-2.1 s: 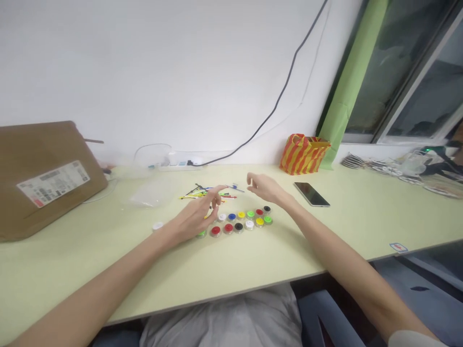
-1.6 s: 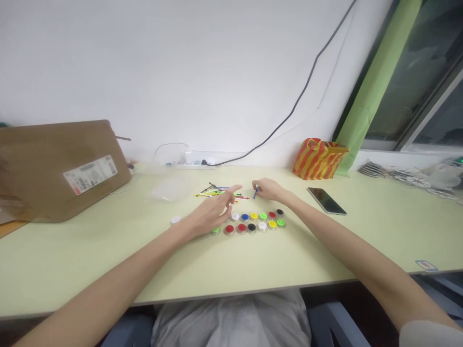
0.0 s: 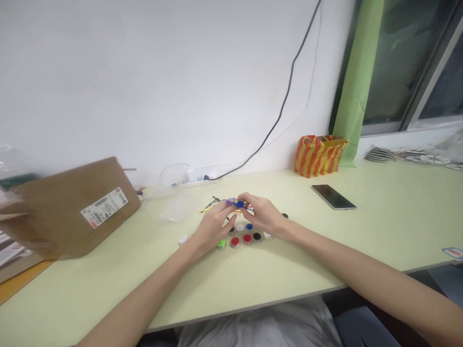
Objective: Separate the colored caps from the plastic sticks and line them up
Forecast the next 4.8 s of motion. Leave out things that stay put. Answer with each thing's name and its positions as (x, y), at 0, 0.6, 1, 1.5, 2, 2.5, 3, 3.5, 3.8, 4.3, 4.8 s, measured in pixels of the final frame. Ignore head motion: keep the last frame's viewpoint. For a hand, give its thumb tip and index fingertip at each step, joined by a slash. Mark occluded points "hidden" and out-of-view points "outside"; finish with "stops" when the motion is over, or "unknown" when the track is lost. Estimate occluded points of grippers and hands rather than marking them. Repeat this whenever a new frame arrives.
blue round cap: (239, 204) (237, 206) (240, 205) (236, 207) (236, 206) (236, 212) (232, 213) (237, 212) (236, 216) (243, 219) (239, 212)
blue plastic stick: (235, 203) (236, 201) (242, 201) (235, 204) (235, 212) (239, 216) (230, 214) (237, 217) (238, 211) (251, 188) (231, 199)
left hand: (236, 214)/(242, 212) (238, 212)/(240, 202) (238, 213)/(237, 208) (235, 215)/(236, 214) (235, 213)/(234, 218) (236, 220)/(238, 223) (233, 218)/(236, 219) (238, 219)/(237, 222) (234, 222)/(236, 223) (244, 226)/(244, 221) (239, 218)/(242, 214)
right hand: (243, 209)/(237, 204) (240, 212)/(233, 201) (238, 211)/(238, 204) (236, 218)/(232, 210) (237, 214)/(240, 215) (239, 220)/(241, 217) (233, 223)/(239, 223) (236, 216)/(240, 216) (238, 217)/(242, 218) (253, 189)/(249, 185) (250, 198)/(240, 192)

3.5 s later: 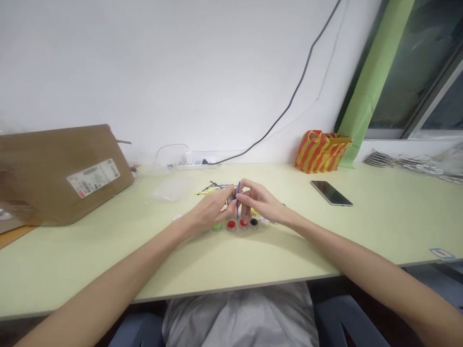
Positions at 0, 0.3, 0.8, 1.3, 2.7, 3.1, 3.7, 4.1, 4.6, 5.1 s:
blue round cap: (234, 197) (233, 200) (238, 205) (235, 198) (295, 214) stops
blue plastic stick: (238, 197) (239, 191) (254, 171) (228, 183) stops
left hand: (236, 202)/(235, 205) (232, 205)/(234, 206) (240, 210)/(241, 206) (236, 201)/(240, 199) (195, 165)/(191, 177) (193, 184)/(182, 197) (182, 186)/(172, 199) (179, 193)/(172, 199) stops
right hand: (236, 197)/(239, 198) (237, 198)/(241, 201) (254, 174)/(249, 170) (249, 184)/(240, 178) (296, 219)/(299, 215) (296, 216)/(299, 212) (282, 190)/(284, 195) (281, 193)/(280, 194) stops

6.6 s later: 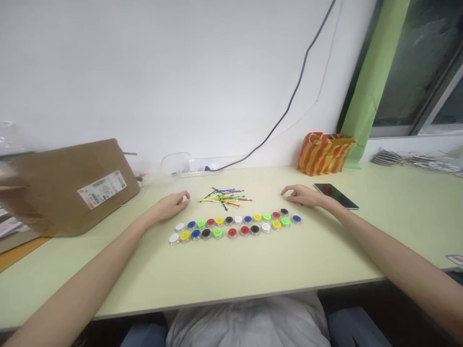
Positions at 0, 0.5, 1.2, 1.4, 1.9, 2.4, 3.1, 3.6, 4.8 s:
blue plastic stick: (229, 190) (229, 190) (229, 190) (229, 190) (229, 190) (229, 190) (229, 190) (229, 190) (206, 176)
white round cap: (180, 227) (180, 227) (181, 228) (180, 224) (178, 219) (189, 202) (201, 188) hidden (206, 193)
left hand: (189, 202)/(189, 200) (190, 202)/(191, 200) (185, 225)/(174, 223) (184, 228)/(175, 227) (189, 219)/(183, 217) (189, 208)/(191, 208) (208, 189)/(206, 191) (214, 196)/(208, 201) (204, 194)/(208, 195)
right hand: (284, 200)/(283, 198) (285, 200)/(284, 199) (284, 200)/(284, 198) (285, 200)/(283, 199) (258, 203)/(251, 198) (238, 191)/(235, 191) (231, 190)/(230, 190) (229, 192)/(230, 193) (204, 177)/(207, 179)

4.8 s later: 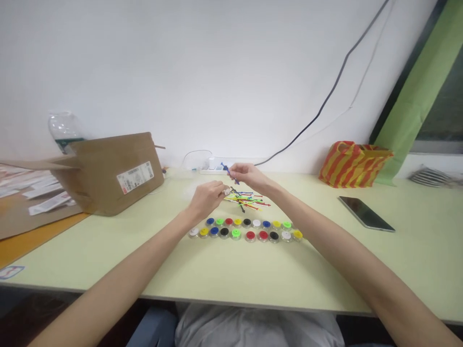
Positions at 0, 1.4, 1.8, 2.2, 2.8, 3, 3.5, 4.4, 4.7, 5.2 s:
blue plastic stick: (231, 173) (248, 189) stops
white plastic stick: hidden hidden hidden (251, 181) (234, 185) (233, 186) (232, 189) (232, 188) (228, 183) (232, 190)
left hand: (225, 191)/(228, 193) (233, 193)/(228, 193) (233, 196)/(230, 193) (234, 199)/(231, 196) (235, 192)/(226, 196) (233, 190)/(222, 198) (231, 188)/(220, 199) (231, 188)/(224, 196) (233, 190)/(230, 188) (235, 195)/(226, 198)
right hand: (229, 175)/(230, 177) (251, 194)/(243, 193) (257, 197)/(254, 197) (258, 183)/(255, 185) (238, 184)/(238, 185) (237, 186)/(236, 186) (238, 187)/(238, 187) (239, 191)/(238, 192) stops

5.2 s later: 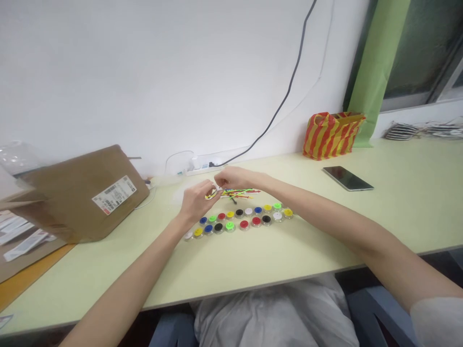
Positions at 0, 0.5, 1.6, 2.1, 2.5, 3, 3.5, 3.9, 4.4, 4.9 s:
white plastic stick: (217, 187) (219, 185) (220, 188) (221, 184) (248, 183) (277, 176) (275, 180) stops
blue round cap: (203, 220) (203, 220) (203, 220) (203, 220) (203, 220) (203, 220) (203, 220) (203, 220) (203, 220) (209, 209)
left hand: (221, 190)/(214, 196) (220, 191)/(211, 197) (221, 189)/(211, 201) (218, 189)/(219, 192) (220, 194)/(219, 199) (223, 196)/(213, 206) (218, 203)/(206, 209) (202, 218)/(195, 216) (210, 211)/(207, 215) (212, 211)/(209, 213)
right hand: (226, 186)/(225, 189) (225, 184)/(222, 188) (218, 187)/(221, 193) (226, 189)/(226, 186) (250, 191)/(250, 182) (275, 183)/(275, 175) (270, 178)/(266, 171) (266, 181)/(262, 175) (268, 182)/(264, 176) (277, 184)/(275, 179)

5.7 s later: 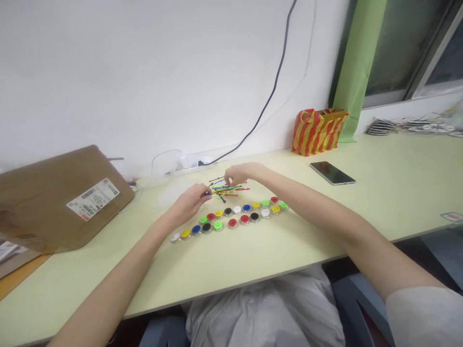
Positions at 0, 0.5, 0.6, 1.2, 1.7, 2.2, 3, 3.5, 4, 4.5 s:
blue plastic stick: (218, 179) (218, 179) (218, 179) (216, 177) (205, 180) (203, 186) (198, 191) (197, 189) (200, 189) (194, 186)
left hand: (210, 195)/(211, 198) (212, 200)/(209, 197) (212, 199)/(210, 197) (207, 192)/(210, 183) (209, 190)/(207, 186) (210, 192)/(209, 189) (211, 194)/(209, 195) (210, 192)/(210, 193) (210, 194)/(210, 196) (210, 190)/(208, 193)
right hand: (234, 190)/(230, 187) (231, 186)/(227, 189) (233, 186)/(229, 189) (224, 178)/(218, 177) (208, 187)/(209, 181) (210, 190)/(210, 185) (210, 191)/(211, 187) (207, 190)/(214, 187) (211, 191)/(216, 190) (214, 187)/(217, 191)

